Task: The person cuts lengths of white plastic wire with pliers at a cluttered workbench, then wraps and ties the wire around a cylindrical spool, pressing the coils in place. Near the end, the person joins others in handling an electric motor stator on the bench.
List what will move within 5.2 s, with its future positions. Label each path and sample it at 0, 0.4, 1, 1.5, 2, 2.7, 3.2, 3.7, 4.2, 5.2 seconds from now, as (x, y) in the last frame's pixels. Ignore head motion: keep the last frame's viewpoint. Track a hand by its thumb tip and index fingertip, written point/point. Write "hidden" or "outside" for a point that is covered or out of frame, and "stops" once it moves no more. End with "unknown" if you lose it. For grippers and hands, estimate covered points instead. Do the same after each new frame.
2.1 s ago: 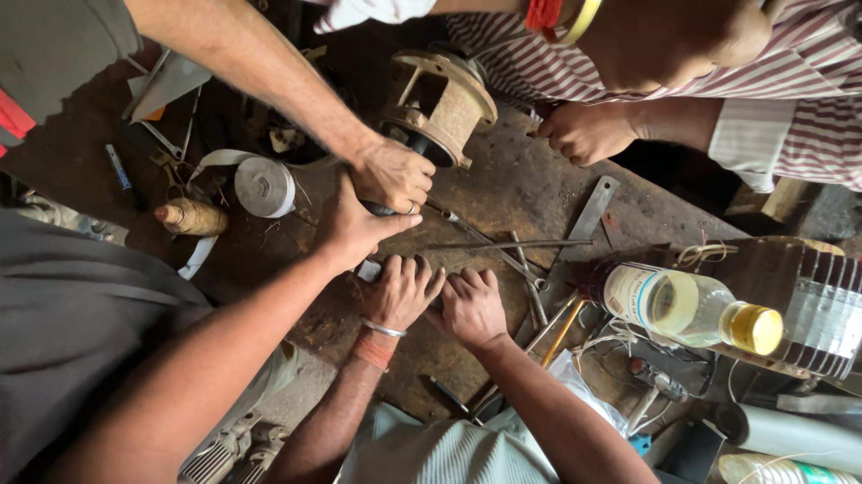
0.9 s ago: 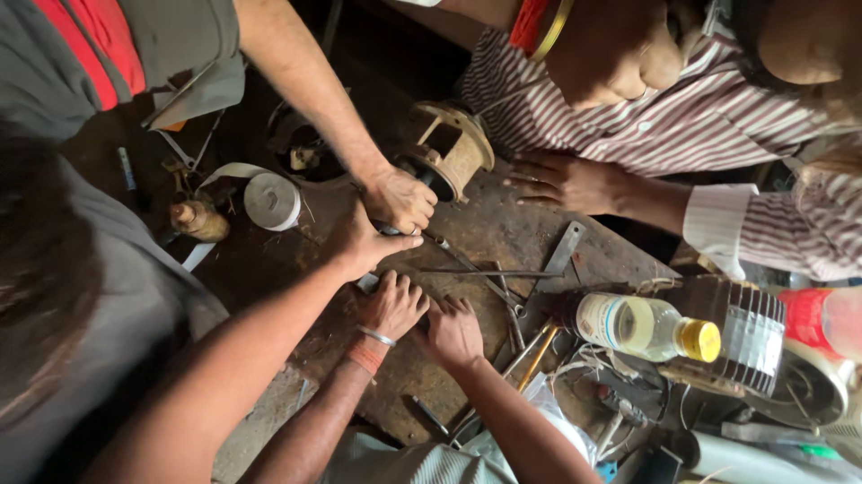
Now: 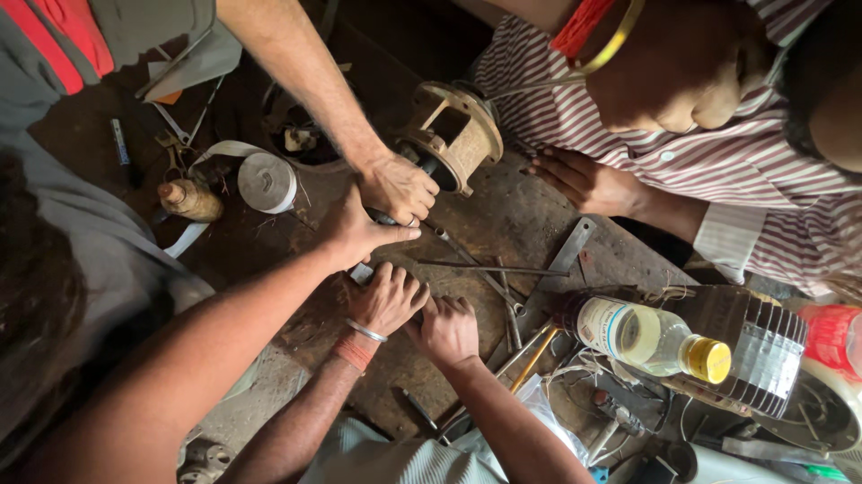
left hand: (415, 236)/(367, 184) (417, 236)/(366, 181) (419, 234)/(373, 181) (428, 231)/(374, 179) (420, 230)/(385, 197) (415, 226)/(389, 199) (426, 228)/(399, 172) (425, 391)/(410, 368) outside outside
right hand: (399, 317)/(421, 283) (399, 318)/(421, 288) (402, 320)/(423, 293) (402, 314)/(426, 301) (400, 320)/(420, 292) (397, 321)/(416, 292) (399, 332)/(417, 301) outside outside outside

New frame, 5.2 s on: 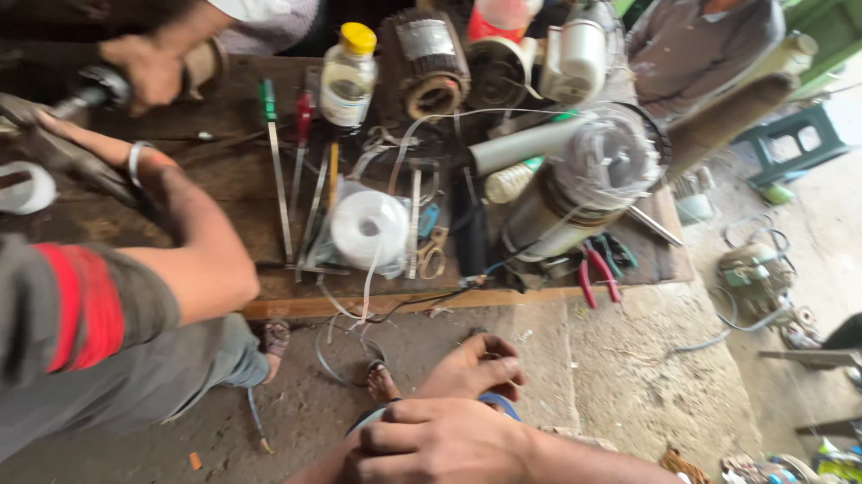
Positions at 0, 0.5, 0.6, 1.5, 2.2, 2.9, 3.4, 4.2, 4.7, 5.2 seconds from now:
white plastic wire strand: (392, 188) (402, 188) (403, 194) (366, 165) (394, 188) (395, 182) (504, 200) (563, 195) (550, 194) (553, 201)
small dark knife: hidden hidden hidden hidden hidden (613, 346) (660, 323) (577, 339) (633, 296) (596, 302)
left hand: (505, 365)/(508, 362) (573, 326)/(571, 324) (588, 323)/(585, 321) (445, 341)/(448, 332) (435, 286)/(439, 283) (413, 201)/(383, 179) (591, 295)/(599, 267) (588, 295)/(586, 271) (583, 282)/(581, 267) (582, 286)/(576, 270)
right hand: (429, 481)/(404, 455) (531, 428)/(512, 405) (566, 412)/(551, 398) (587, 237)/(571, 213) (645, 249)/(655, 234) (614, 363)/(610, 335) (639, 332)/(629, 313) (611, 364)/(588, 336) (640, 312)/(611, 282) (606, 316)/(572, 288)

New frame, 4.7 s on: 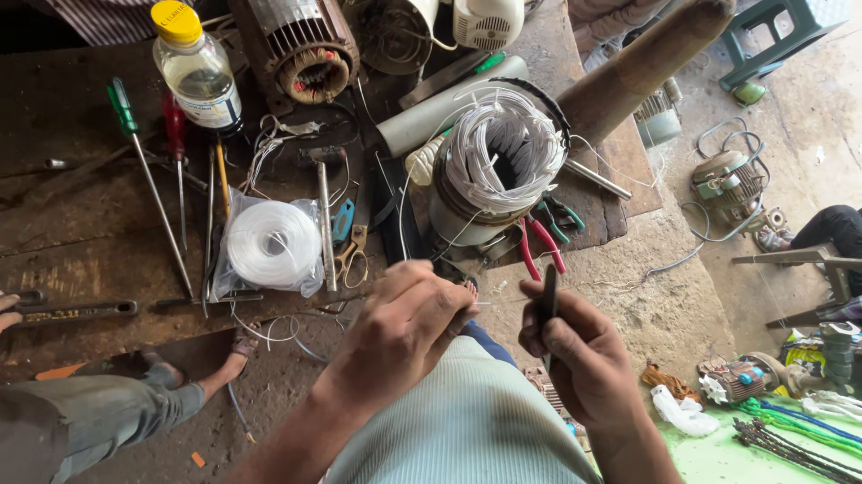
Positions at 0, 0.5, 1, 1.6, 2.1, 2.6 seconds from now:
white plastic wire strand: (403, 235) (410, 242) (433, 248) (442, 243) (432, 240) (458, 249)
small dark knife: (548, 307) (506, 322) (520, 337) (636, 362) (537, 314) (524, 335)
left hand: (477, 315)/(470, 301) (475, 322)/(464, 306) (477, 337)/(481, 325) (495, 341)/(479, 336) (493, 335)/(480, 324) (467, 339)/(457, 330)
right hand: (553, 330)/(528, 287) (512, 344)/(484, 302) (524, 357)/(506, 318) (643, 382)/(628, 338) (528, 353)/(532, 286) (491, 362)/(496, 305)

